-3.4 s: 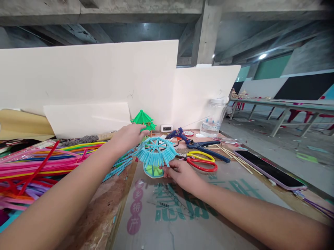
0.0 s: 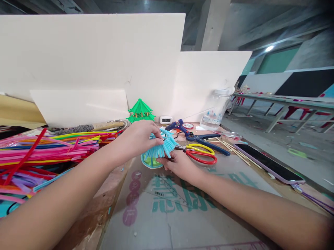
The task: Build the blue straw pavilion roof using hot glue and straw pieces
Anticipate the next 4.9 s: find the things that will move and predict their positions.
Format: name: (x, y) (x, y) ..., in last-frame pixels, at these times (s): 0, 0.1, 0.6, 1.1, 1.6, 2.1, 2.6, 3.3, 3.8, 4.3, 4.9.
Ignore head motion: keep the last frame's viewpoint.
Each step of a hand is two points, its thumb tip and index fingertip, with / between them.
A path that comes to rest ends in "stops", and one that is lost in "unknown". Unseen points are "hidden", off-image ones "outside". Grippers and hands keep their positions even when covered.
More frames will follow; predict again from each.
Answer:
left hand: (163, 139)/(161, 142) (162, 136)/(159, 139) (159, 124)/(150, 133) (156, 134)/(154, 139) (164, 140)/(159, 145) (163, 141)/(158, 146) (163, 142)/(159, 144) (165, 144)/(159, 146) (164, 143)/(158, 147) (163, 143)/(159, 146) (167, 142)/(160, 147)
right hand: (159, 160)/(166, 167) (159, 160)/(166, 167) (167, 160)/(171, 164) (174, 144)/(173, 144) (169, 156)/(168, 165) (164, 152)/(167, 160) (163, 154)/(166, 158) (161, 160)/(161, 159) (162, 158)/(162, 157) (167, 148)/(168, 161) (166, 150)/(167, 158)

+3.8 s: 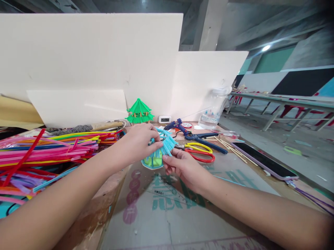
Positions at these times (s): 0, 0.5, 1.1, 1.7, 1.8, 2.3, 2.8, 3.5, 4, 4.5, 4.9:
left hand: (163, 142)/(158, 146) (162, 142)/(158, 145) (166, 141)/(159, 146) (161, 141)/(156, 144) (161, 141)/(156, 144) (159, 143)/(155, 145) (156, 148)/(156, 150) (159, 147)/(154, 141) (159, 142)/(153, 145) (163, 145)/(156, 147) (163, 145)/(156, 147)
right hand: (162, 157)/(162, 156) (166, 147)/(167, 159) (165, 149)/(166, 157) (162, 155)/(163, 159) (160, 158)/(161, 160) (159, 160)/(162, 164) (159, 159)/(162, 162) (160, 158)/(161, 162) (161, 157)/(164, 160) (159, 158)/(162, 161) (162, 156)/(162, 159)

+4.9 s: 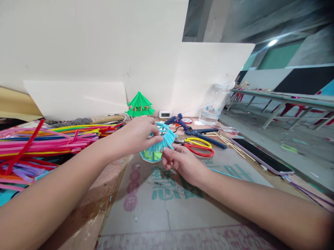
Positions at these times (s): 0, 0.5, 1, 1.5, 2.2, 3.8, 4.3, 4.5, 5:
red and yellow handled scissors: (192, 144) (192, 144) (192, 144) (192, 144) (192, 144) (191, 143) (197, 119) (191, 127) (188, 131)
left hand: (163, 139)/(156, 141) (164, 139)/(157, 142) (164, 140)/(156, 142) (159, 140)/(161, 139) (158, 140)/(158, 140) (158, 132)/(155, 135) (155, 138)/(154, 140) (155, 136)/(153, 139) (156, 134)/(157, 135)
right hand: (163, 149)/(162, 152) (159, 153)/(162, 159) (161, 152)/(162, 158) (163, 149)/(161, 156) (162, 149)/(162, 154) (194, 146)/(179, 137) (194, 127)/(194, 115) (192, 129)/(189, 121) (197, 128)/(189, 125)

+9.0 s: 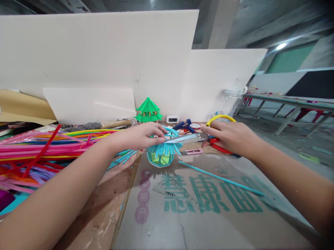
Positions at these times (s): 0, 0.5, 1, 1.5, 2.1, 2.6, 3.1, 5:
blue straw pavilion: (162, 148) (162, 148) (162, 148) (164, 149) (167, 150) (168, 150) (168, 151) (153, 134)
red and yellow handled scissors: (204, 137) (202, 137) (204, 135) (202, 142) (200, 148) (203, 149) stops
left hand: (168, 141)/(167, 145) (167, 142)/(166, 146) (167, 142)/(166, 145) (172, 144)/(167, 146) (174, 144)/(169, 147) (177, 142)/(169, 144) (177, 142)/(168, 145) (195, 161)/(182, 97)

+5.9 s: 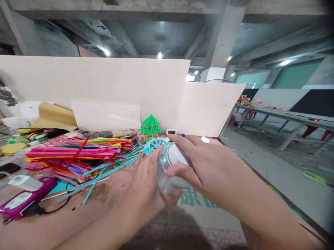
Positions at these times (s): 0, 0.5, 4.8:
round white bottle lid: (178, 161) (181, 172) hidden
left hand: (177, 189)/(167, 146) (174, 199)/(172, 152) unknown
right hand: (170, 164)/(170, 139) (174, 188)/(164, 172) unknown

